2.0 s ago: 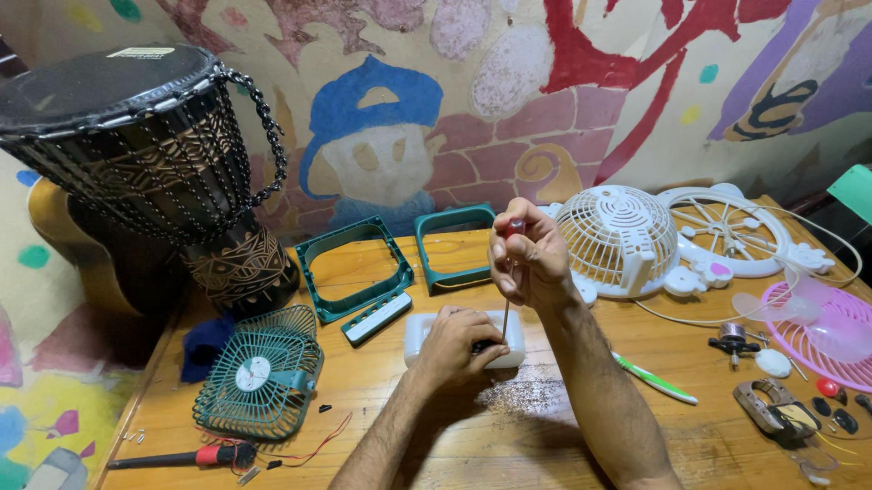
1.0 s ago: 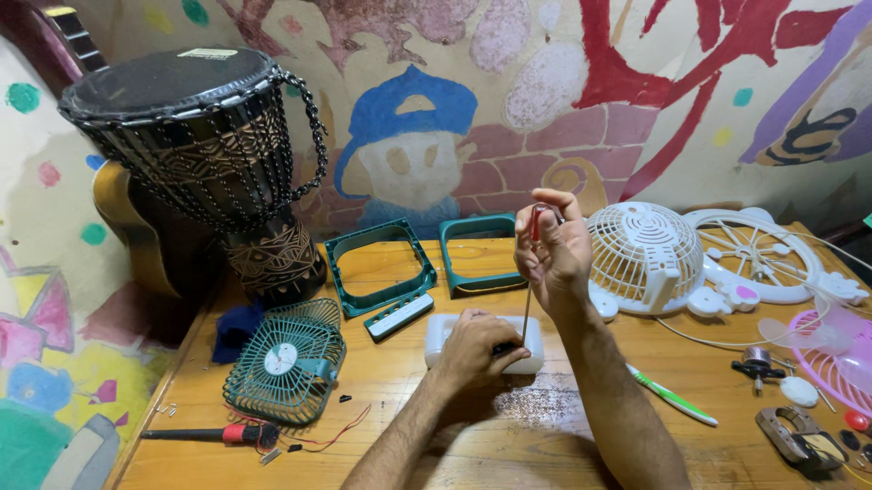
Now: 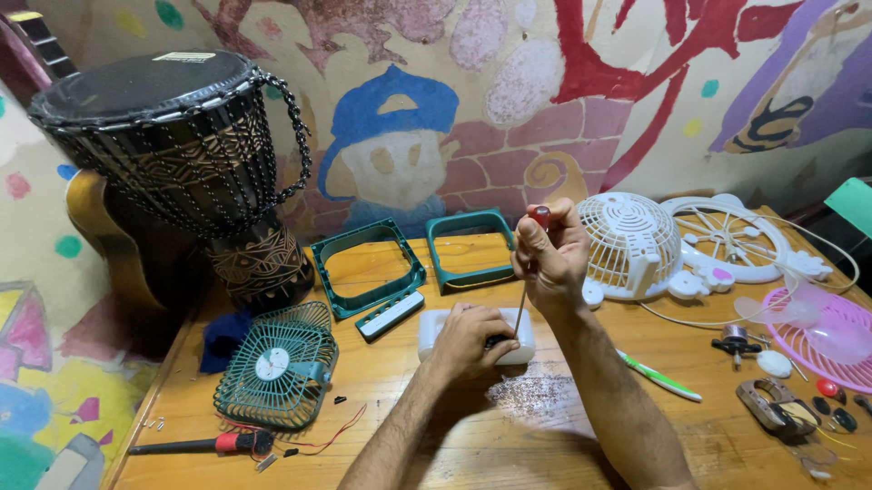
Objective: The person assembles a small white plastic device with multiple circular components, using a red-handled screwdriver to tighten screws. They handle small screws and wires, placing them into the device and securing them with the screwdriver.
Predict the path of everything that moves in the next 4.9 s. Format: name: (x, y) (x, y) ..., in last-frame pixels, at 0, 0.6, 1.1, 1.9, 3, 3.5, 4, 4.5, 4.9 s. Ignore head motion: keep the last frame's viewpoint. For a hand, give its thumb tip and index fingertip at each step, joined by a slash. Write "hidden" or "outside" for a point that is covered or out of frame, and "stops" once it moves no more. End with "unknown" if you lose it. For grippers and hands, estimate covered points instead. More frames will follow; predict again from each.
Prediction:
right hand: (529, 223)/(538, 221) (552, 205)/(509, 198) (535, 215)/(511, 237) (528, 216)/(516, 215) (523, 219)/(520, 208) (545, 205)/(497, 197) (509, 232)/(502, 218) (530, 220)/(504, 202) (533, 232)/(500, 222)

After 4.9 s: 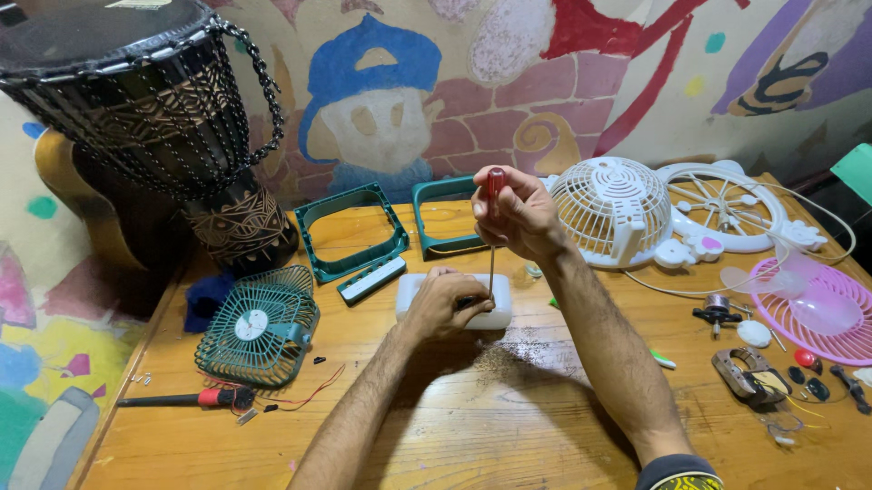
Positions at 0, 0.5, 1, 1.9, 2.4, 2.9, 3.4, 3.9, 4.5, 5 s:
red-handled screwdriver: (493, 229) (497, 235) (486, 224) (494, 228) (498, 226) (492, 225) (494, 226) (498, 224) (546, 215) (552, 230)
left hand: (491, 308)/(485, 304) (491, 309)/(488, 306) (493, 306)/(485, 303) (488, 308)/(483, 304) (489, 303)/(484, 298) (489, 306)/(483, 301) (487, 301)/(486, 299) (485, 297)/(484, 297) (482, 296)/(484, 285) (486, 303)/(486, 297)
right hand: (511, 190)/(478, 179) (494, 222)/(501, 200) (508, 194)/(473, 157) (491, 206)/(491, 180) (485, 204)/(497, 174) (492, 208)/(483, 188) (486, 213)/(490, 189) (481, 206)/(507, 193) (552, 183)/(572, 156) (559, 195)/(578, 154)

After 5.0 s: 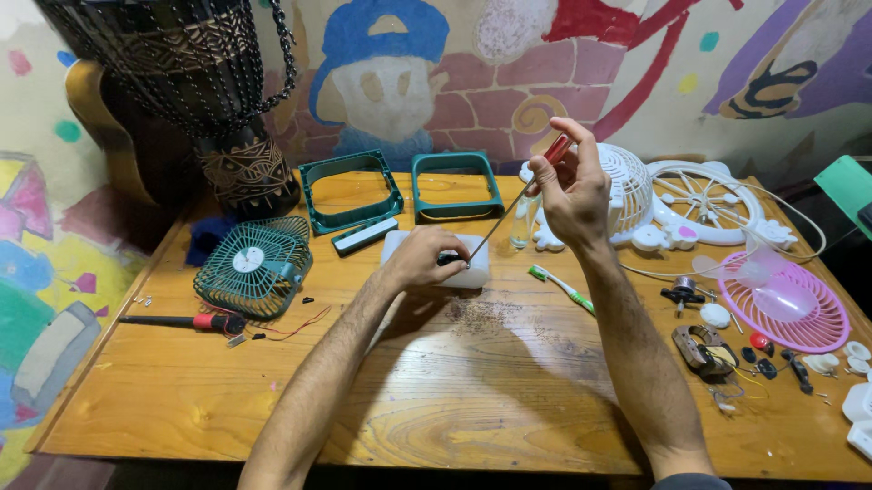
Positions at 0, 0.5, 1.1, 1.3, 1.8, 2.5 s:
red-handled screwdriver: (525, 192) (514, 184) (508, 184) (504, 184) (481, 194) (472, 196)
right hand: (533, 159)/(554, 122) (515, 155)/(533, 113) (509, 155)/(524, 108) (503, 162)/(514, 110) (494, 165)/(475, 132) (473, 159)/(467, 138)

